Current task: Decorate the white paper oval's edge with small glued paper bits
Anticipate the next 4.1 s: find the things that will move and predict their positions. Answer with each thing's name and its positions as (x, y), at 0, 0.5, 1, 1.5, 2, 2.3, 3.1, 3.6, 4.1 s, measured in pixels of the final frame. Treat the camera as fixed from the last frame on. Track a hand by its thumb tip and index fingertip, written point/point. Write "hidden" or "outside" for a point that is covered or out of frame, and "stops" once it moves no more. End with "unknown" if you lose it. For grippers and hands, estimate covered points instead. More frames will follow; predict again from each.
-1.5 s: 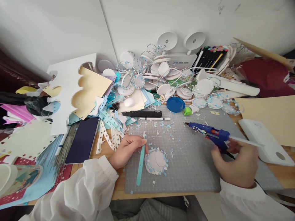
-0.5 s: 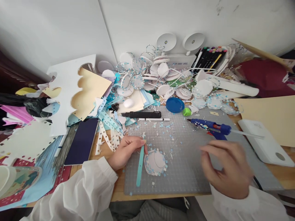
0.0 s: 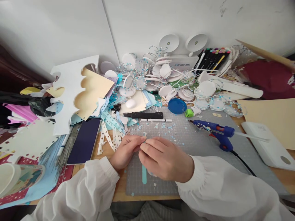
teal tweezers: (144, 170) (186, 129) (182, 130) (180, 132) (180, 132) (178, 131) (175, 131) (173, 132) (172, 133)
white paper oval edged with blue and white bits: (158, 163) (158, 163) (159, 160) stops
left hand: (145, 137)/(135, 151) (157, 153)/(156, 152) (155, 151)/(157, 152) (152, 146)/(154, 148) (153, 146)/(154, 149) (152, 146)/(154, 148) (152, 147)/(154, 150) stops
right hand: (143, 155)/(141, 157) (179, 131)/(179, 130) (178, 131)/(178, 132) (176, 133)/(176, 133) (176, 134)/(175, 134) (175, 133)/(174, 133) (174, 129)/(173, 132) (169, 132)/(169, 134) (168, 132)/(168, 134)

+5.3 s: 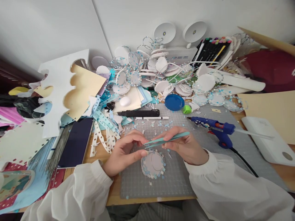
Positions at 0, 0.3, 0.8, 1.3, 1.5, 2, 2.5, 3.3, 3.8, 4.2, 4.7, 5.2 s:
teal tweezers: (167, 139) (167, 138) (167, 138) (182, 121) (182, 120) (179, 128) (168, 139) (191, 121) (177, 127) (182, 126) (175, 144) (176, 139)
white paper oval edged with blue and white bits: (153, 164) (153, 164) (153, 164) (151, 161) (151, 161) (151, 161) (150, 161) (150, 159) (152, 165) stops
left hand: (146, 152)/(148, 144) (147, 151)/(145, 151) (148, 153)/(150, 148) (147, 151)/(148, 154) (147, 152)/(149, 155) (148, 154)/(155, 151) (146, 148)/(147, 148) (141, 138)/(138, 150) (151, 158)/(156, 154) (143, 141)/(149, 143) (150, 147)/(151, 146) (147, 145)/(151, 146)
right hand: (165, 145)/(167, 142) (165, 144)/(166, 139) (164, 143)/(166, 138) (179, 124)/(180, 119) (180, 121)/(181, 117) (175, 131)/(174, 128) (165, 146)/(165, 142) (179, 122)/(179, 120) (172, 127)/(170, 130) (174, 127)/(172, 129) (167, 144)/(165, 146) (169, 141)/(167, 141)

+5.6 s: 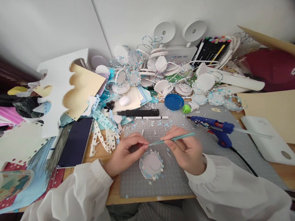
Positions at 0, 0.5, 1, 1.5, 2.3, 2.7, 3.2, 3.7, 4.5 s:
blue hot glue gun: (217, 126) (217, 126) (217, 126) (217, 126) (217, 126) (217, 126) (217, 126) (214, 125) (181, 123)
teal tweezers: (173, 139) (173, 137) (172, 137) (170, 136) (176, 169) (145, 179) (129, 161) (126, 166) (128, 165)
left hand: (148, 146)/(150, 147) (148, 146)/(150, 147) (148, 147)/(149, 148) (148, 148)/(149, 149) (144, 146)/(150, 151) (139, 144)/(141, 152) (139, 141)/(137, 153) (141, 147)/(137, 159) (142, 147)/(139, 159)
right hand: (166, 140)/(164, 142) (168, 138)/(166, 139) (167, 136)/(165, 138) (165, 136)/(164, 137) (164, 154)/(160, 162) (141, 159)/(135, 170) (230, 158)/(225, 166) (209, 134)/(216, 130) (173, 131)/(181, 137)

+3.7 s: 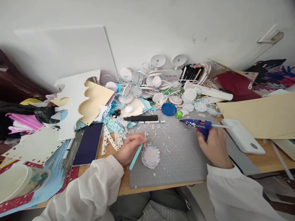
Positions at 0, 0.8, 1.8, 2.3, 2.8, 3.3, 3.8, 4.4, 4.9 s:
blue hot glue gun: (201, 125) (175, 122) (173, 127) (186, 124) (201, 127) (199, 124) stops
teal tweezers: (137, 154) (138, 153) (139, 154) (139, 153) (139, 152) (140, 151) (154, 149) (172, 124) (165, 129)
left hand: (148, 139)/(145, 149) (148, 140)/(146, 149) (149, 140)/(147, 150) (149, 140)/(148, 150) (146, 138)/(147, 147) (145, 136)/(145, 143) (145, 134)/(146, 143) (151, 150)/(144, 157) (151, 147)/(143, 155)
right hand: (199, 132)/(204, 130) (171, 130)/(177, 134) (171, 134)/(177, 138) (178, 128)/(185, 134) (202, 136)/(207, 135) (156, 147)/(148, 143) (150, 140)/(145, 140) (166, 125)/(165, 127) (160, 133)/(160, 134)

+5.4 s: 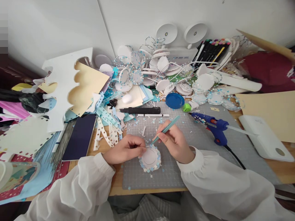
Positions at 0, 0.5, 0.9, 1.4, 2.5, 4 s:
teal tweezers: (166, 130) (166, 129) (162, 131) (160, 130) (188, 113) (169, 131)
left hand: (149, 150)/(139, 157) (149, 150)/(139, 157) (149, 150)/(139, 159) (151, 152)/(140, 161) (150, 152)/(139, 161) (148, 135)/(148, 136)
right hand: (159, 133)/(159, 135) (160, 131)/(160, 133) (156, 134)/(158, 136) (154, 132)/(157, 135) (177, 112)/(183, 111) (158, 134)/(165, 133)

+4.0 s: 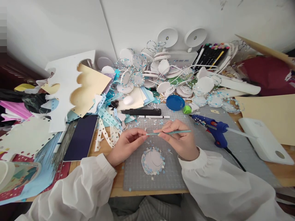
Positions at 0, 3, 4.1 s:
teal tweezers: (170, 133) (179, 127) (170, 132)
left hand: (150, 137)/(149, 137) (126, 204)/(141, 184) (146, 138)/(147, 137)
right hand: (159, 135)/(166, 135) (164, 127)/(168, 127) (161, 134)/(166, 133)

